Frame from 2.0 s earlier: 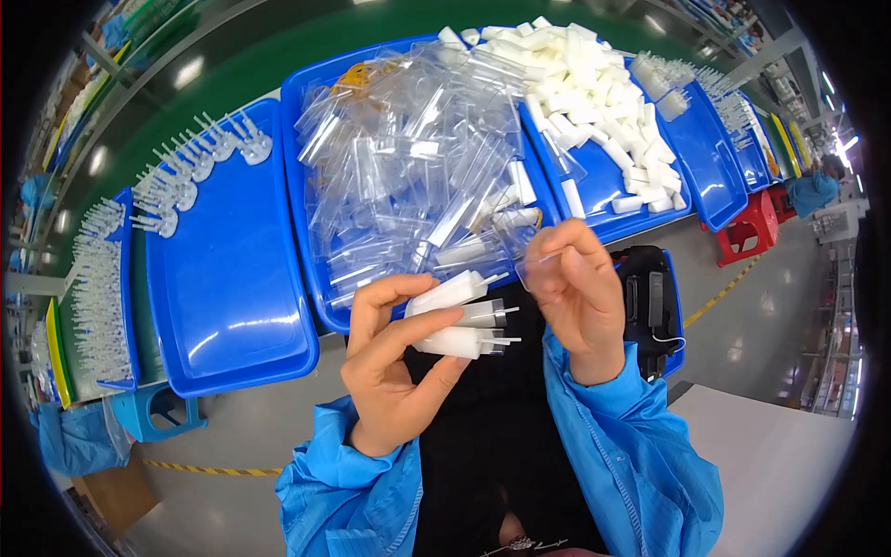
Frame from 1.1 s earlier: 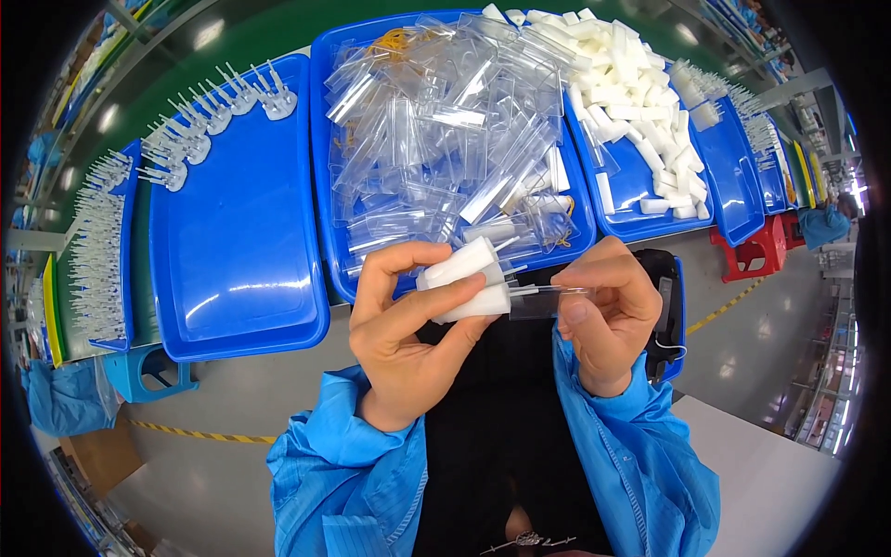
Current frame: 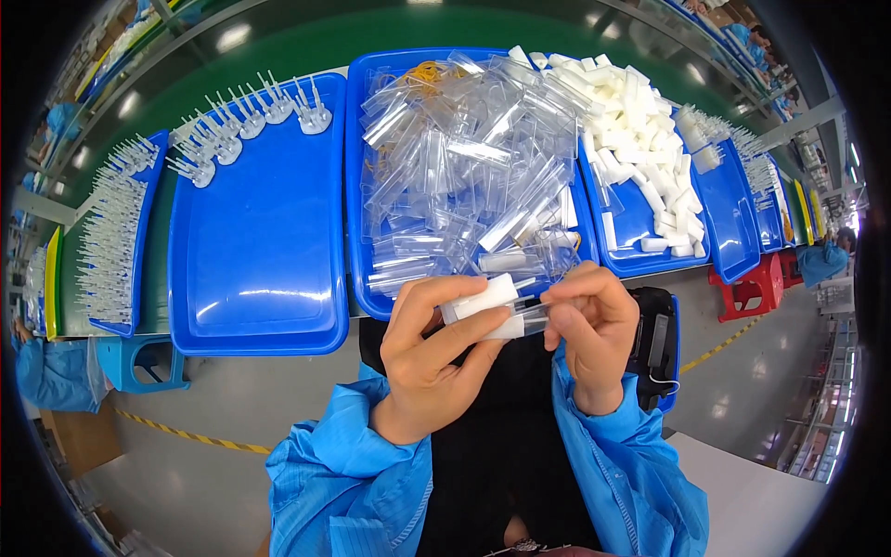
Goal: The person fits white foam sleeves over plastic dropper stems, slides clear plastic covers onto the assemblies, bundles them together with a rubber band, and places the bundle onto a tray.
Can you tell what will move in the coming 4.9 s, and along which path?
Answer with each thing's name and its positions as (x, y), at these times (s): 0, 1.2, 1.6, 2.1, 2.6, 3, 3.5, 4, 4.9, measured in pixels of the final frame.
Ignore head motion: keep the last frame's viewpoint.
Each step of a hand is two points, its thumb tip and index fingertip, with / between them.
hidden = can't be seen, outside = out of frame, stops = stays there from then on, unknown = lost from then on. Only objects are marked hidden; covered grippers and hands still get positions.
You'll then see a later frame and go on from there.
pronged holder filled with white foam sleeves: (487, 308) (501, 285) (507, 300) (485, 296) (488, 291) (491, 304) (498, 299) (495, 300) (487, 298)
clear plastic cover: hidden hidden hidden (561, 181) (581, 185) (620, 245) (568, 332) (553, 346) (563, 310)
left hand: (497, 336)/(505, 313) (512, 328)/(486, 276) (516, 348)/(494, 287) (481, 337)/(475, 313) (489, 328)/(480, 315) (496, 338)/(468, 324) (504, 335)/(486, 301) (503, 327)/(499, 303) (502, 330)/(493, 304)
right hand: (551, 317)/(559, 295) (498, 318)/(537, 255) (516, 313)/(543, 272) (547, 190)/(564, 165) (587, 187)/(599, 159) (638, 249)/(628, 223) (570, 312)/(556, 263) (559, 330)/(539, 288) (594, 304)/(583, 281)

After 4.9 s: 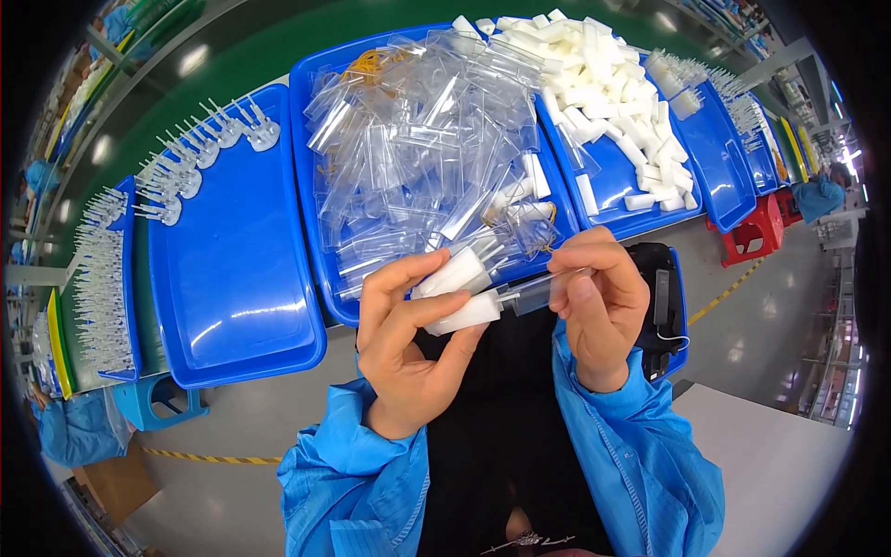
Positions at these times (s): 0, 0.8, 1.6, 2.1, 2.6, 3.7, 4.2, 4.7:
pronged holder filled with white foam sleeves: (458, 290) (462, 288) (464, 288) (467, 287) (497, 275) (467, 276) (460, 276) (466, 284)
clear plastic cover: (540, 292) (526, 293) (518, 291) (507, 288) hidden hidden hidden hidden
clear plastic cover: hidden hidden hidden hidden hidden (532, 177) (552, 273) (524, 316)
left hand: (481, 320)/(464, 295) (482, 315)/(470, 297) (486, 316)/(483, 296) (483, 314)/(482, 289) (497, 304)/(469, 263) (467, 316)/(463, 288) (466, 316)/(429, 279) (473, 315)/(459, 284)
right hand: (574, 282)/(559, 258) (556, 283)/(543, 266) (557, 274)/(544, 257) (537, 271)/(533, 241) (476, 313)/(538, 207) (531, 177)/(535, 144) (553, 275)/(550, 206) (527, 331)/(506, 270)

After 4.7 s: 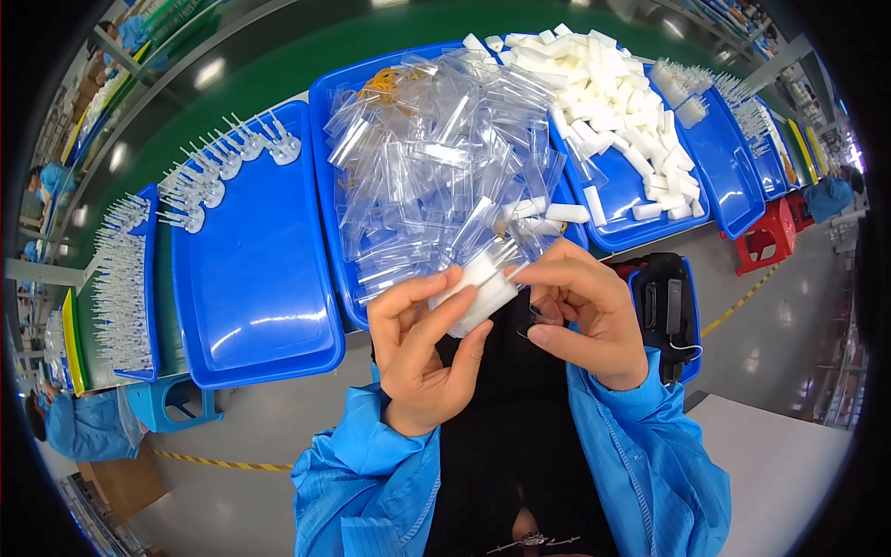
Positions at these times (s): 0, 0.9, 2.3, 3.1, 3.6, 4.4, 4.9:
pronged holder filled with white foam sleeves: (477, 291) (461, 302) (467, 302) (468, 302) (508, 297) (501, 321) (453, 325)
clear plastic cover: (532, 320) hidden (525, 298) (520, 287) hidden hidden hidden
left hand: (484, 321)/(470, 291) (480, 330)/(461, 294) (497, 322)/(486, 289) (491, 325)/(480, 289) (518, 334)/(502, 288) (495, 346)/(472, 275) (437, 353)/(430, 276)
right hand: (535, 335)/(514, 277) (522, 339)/(494, 312) (557, 297)/(551, 265) (534, 282)/(532, 251) (493, 336)/(544, 226) (506, 366)/(507, 254) (579, 235)/(584, 231)

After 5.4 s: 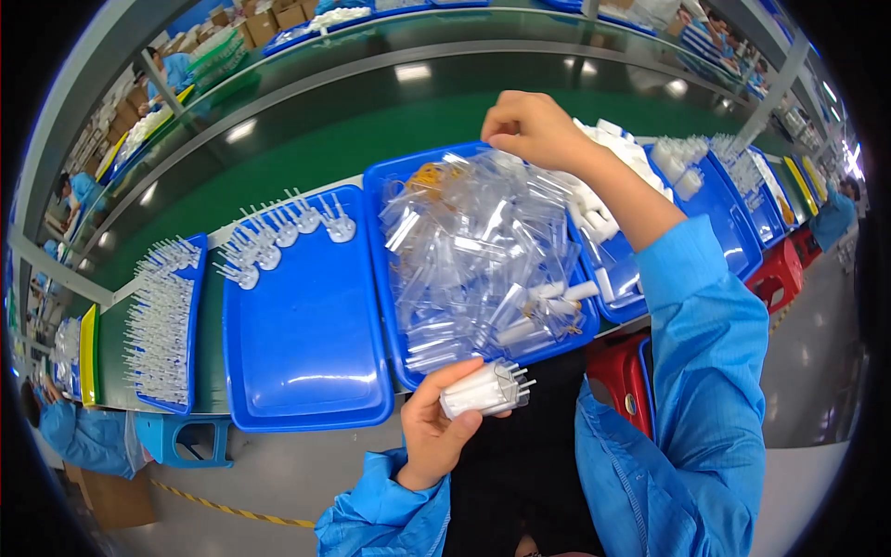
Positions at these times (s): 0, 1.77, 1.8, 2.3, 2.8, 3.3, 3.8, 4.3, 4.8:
pronged holder filled with white foam sleeves: (482, 391) (460, 374) (465, 374) (444, 362) (498, 383) (560, 370) (705, 202) (698, 192) (691, 183)
yellow rubber band: hidden (458, 362) (448, 358) (490, 363) (500, 378) (534, 368) hidden hidden hidden
left hand: (477, 414)/(473, 358) (416, 375)/(449, 340) (428, 379)/(453, 341) (410, 369)/(442, 326) (503, 407)/(483, 365) (502, 384)/(538, 342) (278, 353)/(270, 333) (250, 293)/(243, 289) (246, 278)/(237, 271)
right hand: (499, 141)/(495, 140) (499, 376)/(455, 316) (489, 402)/(443, 351) (589, 342)/(543, 334) (510, 402)/(496, 353) (514, 395)/(514, 364) (694, 190)/(709, 195) (699, 186)/(696, 184) (676, 197)/(689, 179)

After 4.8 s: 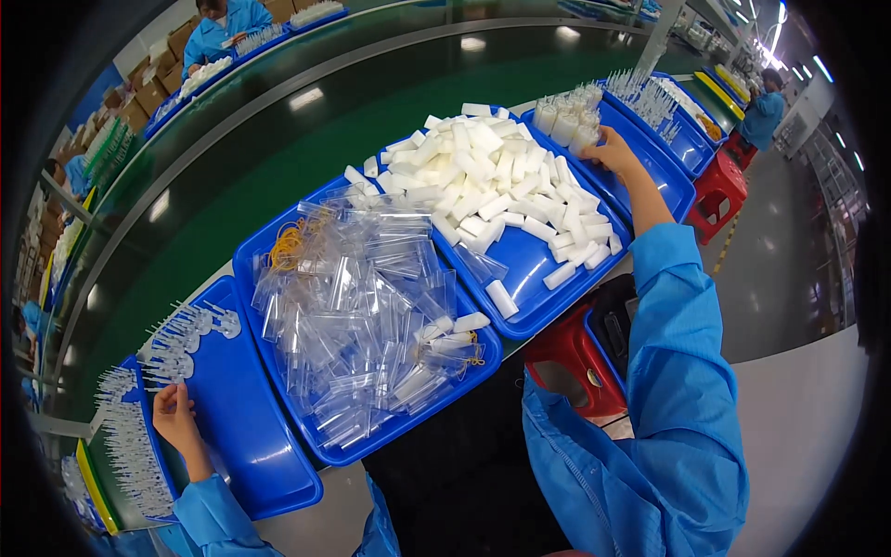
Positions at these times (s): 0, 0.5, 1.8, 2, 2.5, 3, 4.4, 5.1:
white plastic pronged stem holder: (170, 379) (161, 382) (350, 429) (375, 425) (381, 422) (392, 421) (397, 428) (385, 427)
white foam sleeve: hidden hidden (469, 322) (448, 368) (432, 386) (416, 410) (425, 433) (417, 428)
white foam sleeve: hidden hidden hidden hidden hidden hidden (505, 207) (437, 369)
left hand: (180, 384)/(172, 380) (176, 378)/(171, 381) (363, 425)/(352, 418) (382, 430)/(372, 421) (390, 425)/(380, 419) (411, 431)/(388, 403) (403, 436)/(394, 424) (394, 435)/(385, 427)
right hand: (577, 156)/(589, 130) (594, 143)/(604, 133) (489, 307)/(475, 303) (462, 355)/(447, 338) (449, 377)/(443, 354) (430, 404)/(428, 382) (505, 214)/(503, 197) (456, 380)/(441, 372)

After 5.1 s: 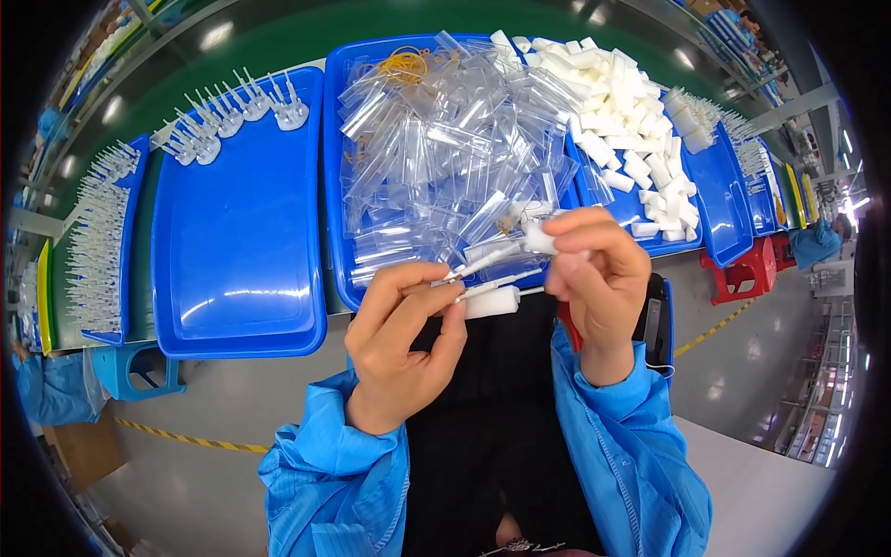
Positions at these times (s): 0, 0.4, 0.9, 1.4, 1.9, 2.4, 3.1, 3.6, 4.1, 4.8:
white plastic pronged stem holder: (476, 280) (478, 278) (490, 280) (483, 278) (488, 293) (504, 292) (467, 292) (475, 294) (491, 289) (489, 282)
white foam sleeve: (490, 302) (490, 300) (504, 309) (496, 302) (487, 314) (511, 318) (472, 313) (482, 315) (497, 311) (499, 309)
white foam sleeve: (551, 242) (575, 267) (538, 274) (501, 281) (496, 301) (520, 303) (482, 290) (490, 292) (501, 289) hidden
white foam sleeve: (618, 181) (618, 181) (618, 181) (618, 181) (618, 181) (622, 181) (572, 299) (539, 357) (577, 276) (499, 282)
left hand: (453, 302)/(455, 285) (456, 302)/(458, 285) (474, 306)/(478, 287) (464, 302)/(464, 262) (466, 325)/(473, 282) (481, 306)/(482, 288) (434, 305)/(434, 289) (445, 306)/(446, 291) (459, 303)/(464, 289) (456, 303)/(462, 278)
right hand: (563, 265)/(558, 246) (577, 253)/(581, 225) (552, 265)/(575, 255) (519, 279)/(540, 267) (567, 289)/(576, 249) (632, 200)/(634, 191) (518, 337)/(516, 316) (533, 357)/(547, 343) (577, 298)/(589, 271) (514, 297)/(532, 274)

